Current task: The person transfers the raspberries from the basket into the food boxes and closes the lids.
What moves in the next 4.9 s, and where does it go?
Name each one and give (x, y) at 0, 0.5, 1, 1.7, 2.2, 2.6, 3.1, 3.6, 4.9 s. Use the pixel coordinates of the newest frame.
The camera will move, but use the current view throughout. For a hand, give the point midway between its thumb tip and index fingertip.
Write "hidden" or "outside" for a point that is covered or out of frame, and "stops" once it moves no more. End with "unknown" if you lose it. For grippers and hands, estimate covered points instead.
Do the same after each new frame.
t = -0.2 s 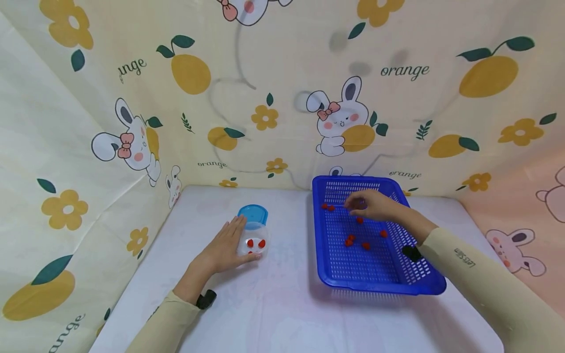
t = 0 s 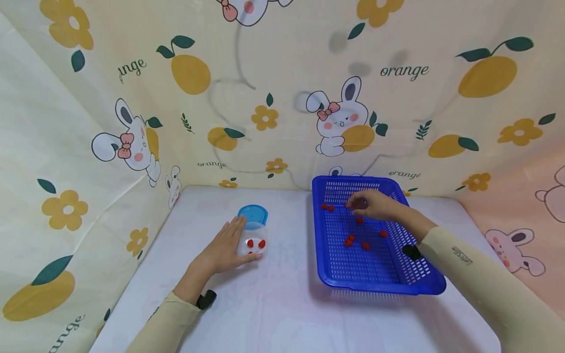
red raspberry: (359, 221) (359, 221) (359, 221) (359, 221) (359, 220) (357, 220) (352, 218) (347, 215) (318, 206)
right hand: (354, 212) (359, 214) (364, 215) (365, 219) (363, 220) (362, 221) (357, 219) (351, 216) (323, 209)

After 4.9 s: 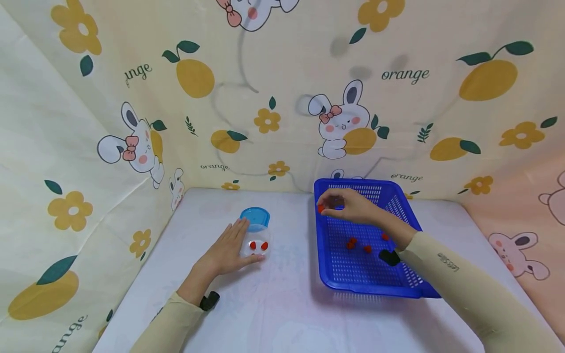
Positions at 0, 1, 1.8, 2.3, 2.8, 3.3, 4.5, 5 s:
red raspberry: (320, 208) (280, 217) (264, 223) (251, 242) stops
right hand: (325, 211) (284, 220) (269, 225) (274, 219) (295, 212) (323, 211) (372, 227) (383, 229)

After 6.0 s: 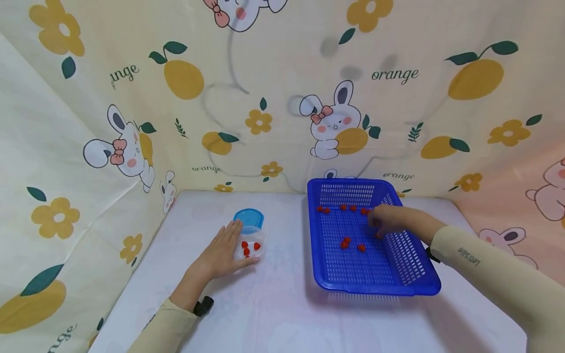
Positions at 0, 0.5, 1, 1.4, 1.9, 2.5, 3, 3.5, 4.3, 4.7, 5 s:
red raspberry: (378, 234) (375, 233) (371, 229) (366, 221) (344, 215) (315, 210) (297, 212) (276, 217) (255, 227) (253, 247) (253, 247)
right hand: (378, 234) (380, 237) (373, 233) (370, 224) (348, 219) (320, 214) (302, 215) (279, 221) (259, 227) (263, 221) (273, 215)

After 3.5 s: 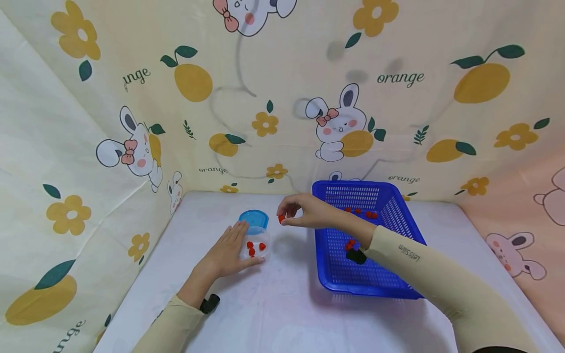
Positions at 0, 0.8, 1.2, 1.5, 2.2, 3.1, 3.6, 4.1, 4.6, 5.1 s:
red raspberry: (282, 218) (260, 228) (258, 247) stops
right hand: (285, 221) (264, 228) (269, 222) (278, 216) (319, 201) (356, 200) (363, 204) (370, 207) (370, 211) (370, 212)

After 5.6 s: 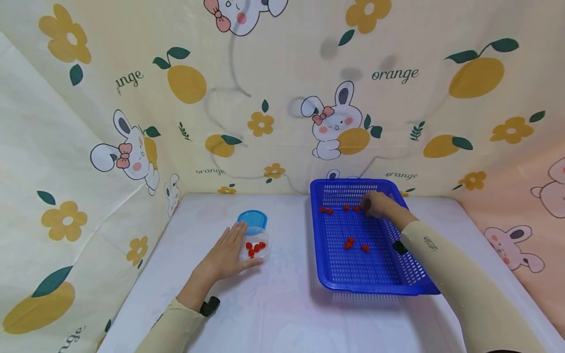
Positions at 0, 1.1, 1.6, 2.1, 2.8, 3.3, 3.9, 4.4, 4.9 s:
red raspberry: (365, 211) (355, 205) (346, 202) (330, 199) (311, 203) (292, 210) (275, 219) (264, 224) (260, 251)
right hand: (369, 211) (358, 203) (349, 200) (335, 201) (314, 205) (295, 212) (278, 220) (267, 226) (267, 225)

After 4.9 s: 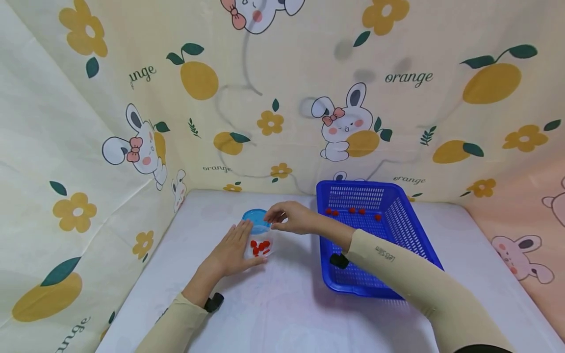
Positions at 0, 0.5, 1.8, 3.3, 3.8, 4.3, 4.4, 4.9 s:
red raspberry: (356, 243) (356, 243) (356, 243) (356, 243) (354, 241) (350, 230) (349, 227) (342, 219)
right hand: (274, 224) (293, 213) (349, 221) (361, 242) (360, 242) (356, 232) (354, 229) (347, 222)

